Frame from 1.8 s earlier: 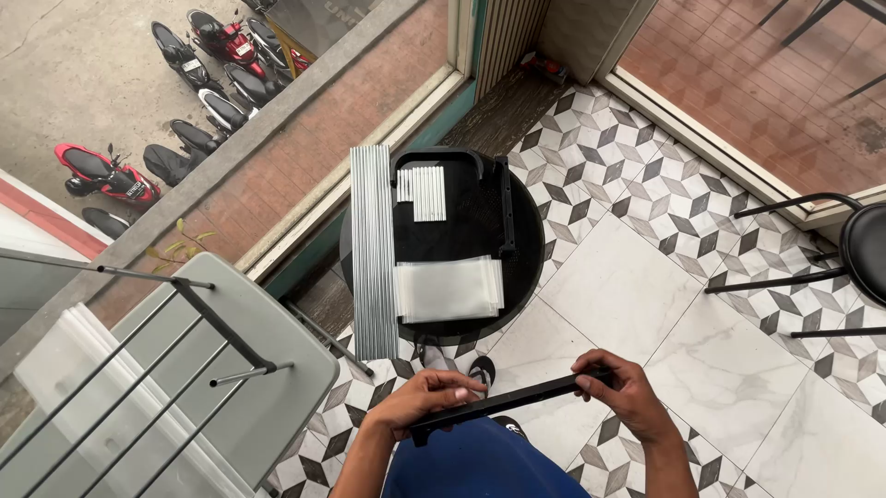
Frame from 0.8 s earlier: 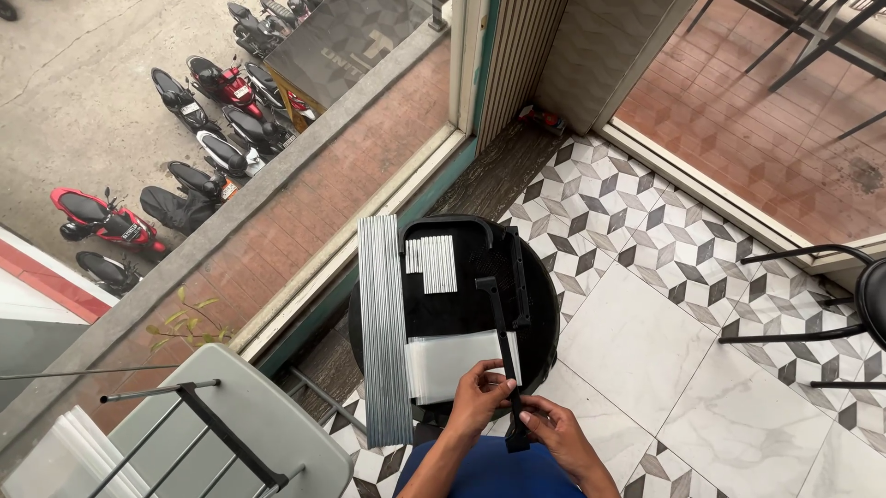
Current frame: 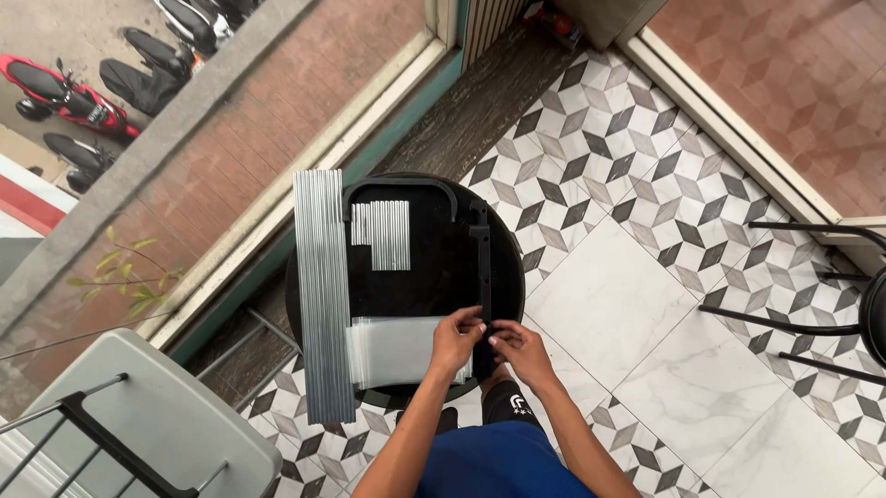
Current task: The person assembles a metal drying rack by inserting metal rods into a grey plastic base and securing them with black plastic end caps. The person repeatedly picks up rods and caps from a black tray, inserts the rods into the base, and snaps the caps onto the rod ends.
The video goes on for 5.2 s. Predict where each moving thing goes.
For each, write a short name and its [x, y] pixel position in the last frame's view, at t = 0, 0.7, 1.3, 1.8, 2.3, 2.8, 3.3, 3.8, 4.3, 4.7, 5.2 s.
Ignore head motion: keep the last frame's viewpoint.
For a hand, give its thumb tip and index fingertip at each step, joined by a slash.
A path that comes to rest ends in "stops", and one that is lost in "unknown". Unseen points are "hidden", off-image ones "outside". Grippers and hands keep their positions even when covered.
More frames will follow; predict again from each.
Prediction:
black plastic side bar: [485, 300] [491, 253] [491, 251] [491, 251] [481, 260] stops
left hand: [483, 327]/[481, 308] [488, 273]/[486, 257] [490, 267]/[489, 252] [490, 269]/[486, 253] [471, 289]/[465, 275] [452, 382]/[454, 374] outside outside outside outside outside
right hand: [492, 340]/[491, 325] [493, 285]/[495, 275] [494, 280]/[495, 269] [494, 282]/[496, 270] [498, 292]/[502, 279] [509, 364]/[510, 355] [446, 470]/[437, 458] outside outside outside outside

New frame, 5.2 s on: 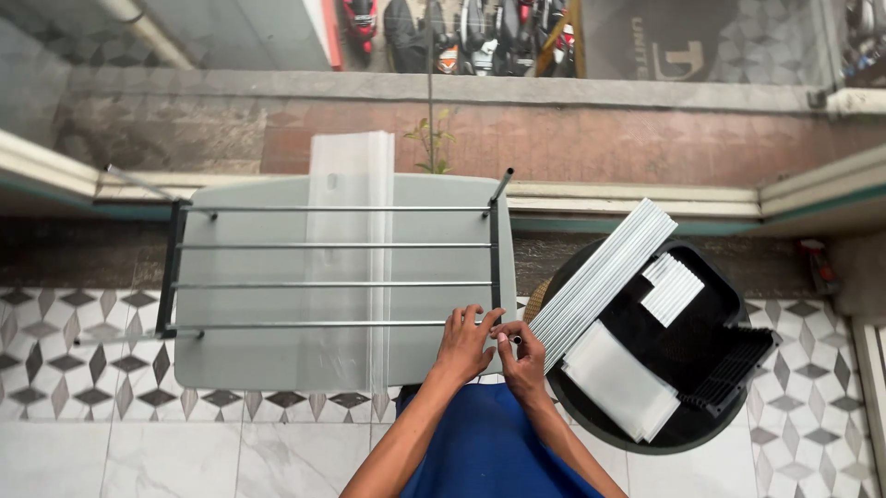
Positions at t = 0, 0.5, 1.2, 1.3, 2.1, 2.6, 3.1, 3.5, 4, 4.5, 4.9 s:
short metal rod: [509, 335] [524, 329] [523, 326] [523, 326] [538, 328] [559, 355] [555, 403] [585, 450] outside outside [702, 483]
left hand: [491, 349]/[500, 310] [509, 325]/[501, 323] [502, 325]/[511, 320] [503, 325]/[510, 321] [503, 327]/[523, 315] [507, 335]/[527, 315] [520, 418]/[520, 411] [544, 478]/[549, 463] outside outside outside/[665, 491]
right hand: [500, 336]/[498, 335] [515, 303]/[513, 332] [512, 303]/[512, 331] [512, 302]/[512, 331] [547, 299]/[520, 327] [568, 340]/[580, 331] [554, 391]/[572, 375] [571, 458]/[586, 438] outside outside outside/[675, 480]

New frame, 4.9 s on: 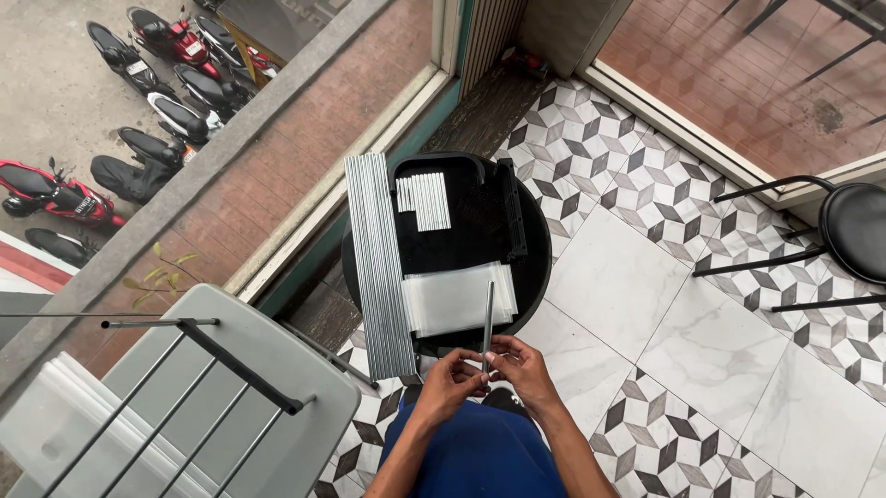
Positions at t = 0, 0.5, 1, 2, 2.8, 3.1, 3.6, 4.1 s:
short metal rod: [487, 332] [488, 250] [464, 202] [447, 187] [449, 185] [447, 180] [447, 181] [460, 180]
left hand: [486, 373]/[483, 358] [458, 304]/[463, 304] [458, 247]/[450, 238] [449, 247]/[439, 227] stops
right hand: [487, 354]/[486, 342] [485, 261]/[487, 255] [459, 206]/[464, 201] [444, 190]/[448, 186] [452, 202]/[452, 187] [446, 195]/[444, 180] stops

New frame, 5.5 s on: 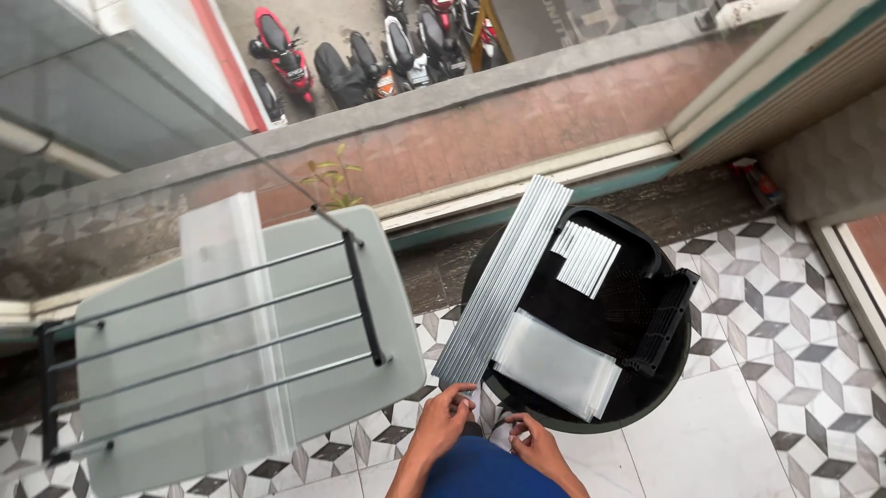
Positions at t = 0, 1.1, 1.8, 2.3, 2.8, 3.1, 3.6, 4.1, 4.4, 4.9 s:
short metal rod: [330, 220] [330, 220] [302, 225] [326, 227] [318, 225] [319, 224] [321, 223] [318, 223] [316, 221] [306, 215]
left hand: [464, 403]/[472, 387] [415, 452]/[426, 438] [357, 274]/[331, 241] [370, 272]/[344, 240] [373, 276]/[350, 243] [371, 279]/[346, 243] [376, 276]/[353, 243] [373, 273]/[350, 239] stops
right hand: [512, 437]/[507, 419] [532, 440]/[520, 422] [332, 248]/[335, 223] [338, 217]/[340, 244] [338, 213]/[332, 243] [332, 215]/[333, 246] [345, 212]/[333, 243] [333, 212]/[332, 244] [326, 211]/[330, 240] [323, 201]/[323, 234]

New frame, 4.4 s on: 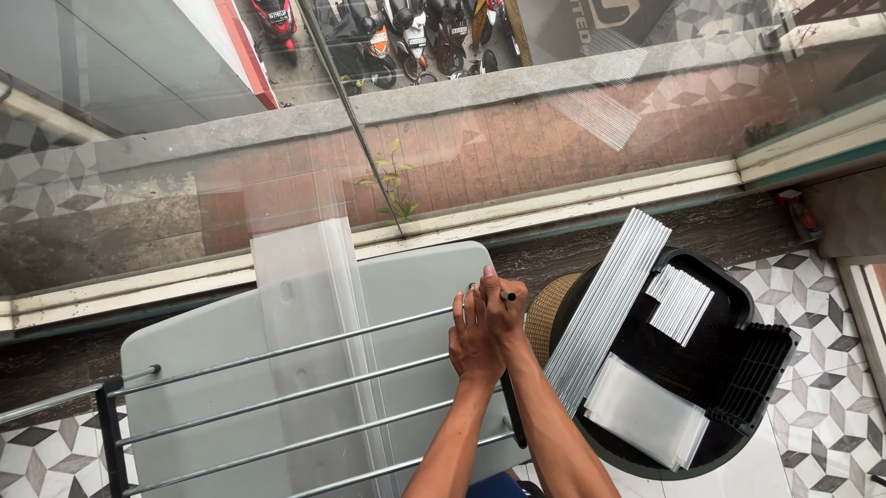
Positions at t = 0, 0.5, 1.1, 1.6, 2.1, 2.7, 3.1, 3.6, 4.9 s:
short metal rod: [505, 296] [509, 294] [589, 330] [608, 406] [664, 476] outside outside outside [695, 334]
left hand: [499, 334]/[480, 290] [499, 332]/[477, 289] [503, 317]/[479, 283] [512, 316]/[486, 280] outside/[659, 486] outside outside outside [679, 382]/[676, 353]
right hand: [490, 268]/[483, 300] [497, 261]/[488, 300] [565, 313]/[568, 354] [611, 421]/[613, 405] [700, 496]/[694, 465] outside outside outside [725, 342]/[729, 337]

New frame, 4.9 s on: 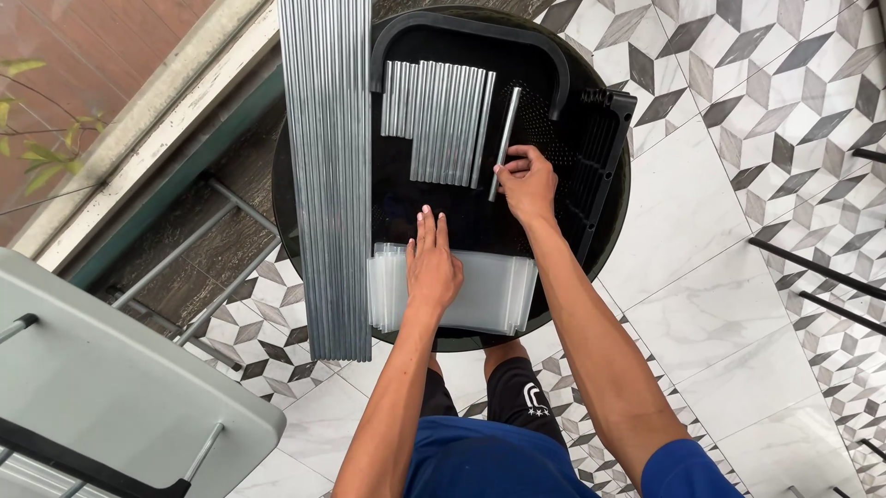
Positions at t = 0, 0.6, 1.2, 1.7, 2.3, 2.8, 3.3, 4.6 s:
short metal rod: [504, 144] [492, 134] [491, 132] [494, 129] stops
right hand: [497, 168]/[507, 154] [487, 159]/[496, 140] [482, 154]/[496, 130] [484, 148]/[496, 126] [483, 149]/[495, 127] [487, 154]/[498, 137] [494, 299]/[494, 280] outside

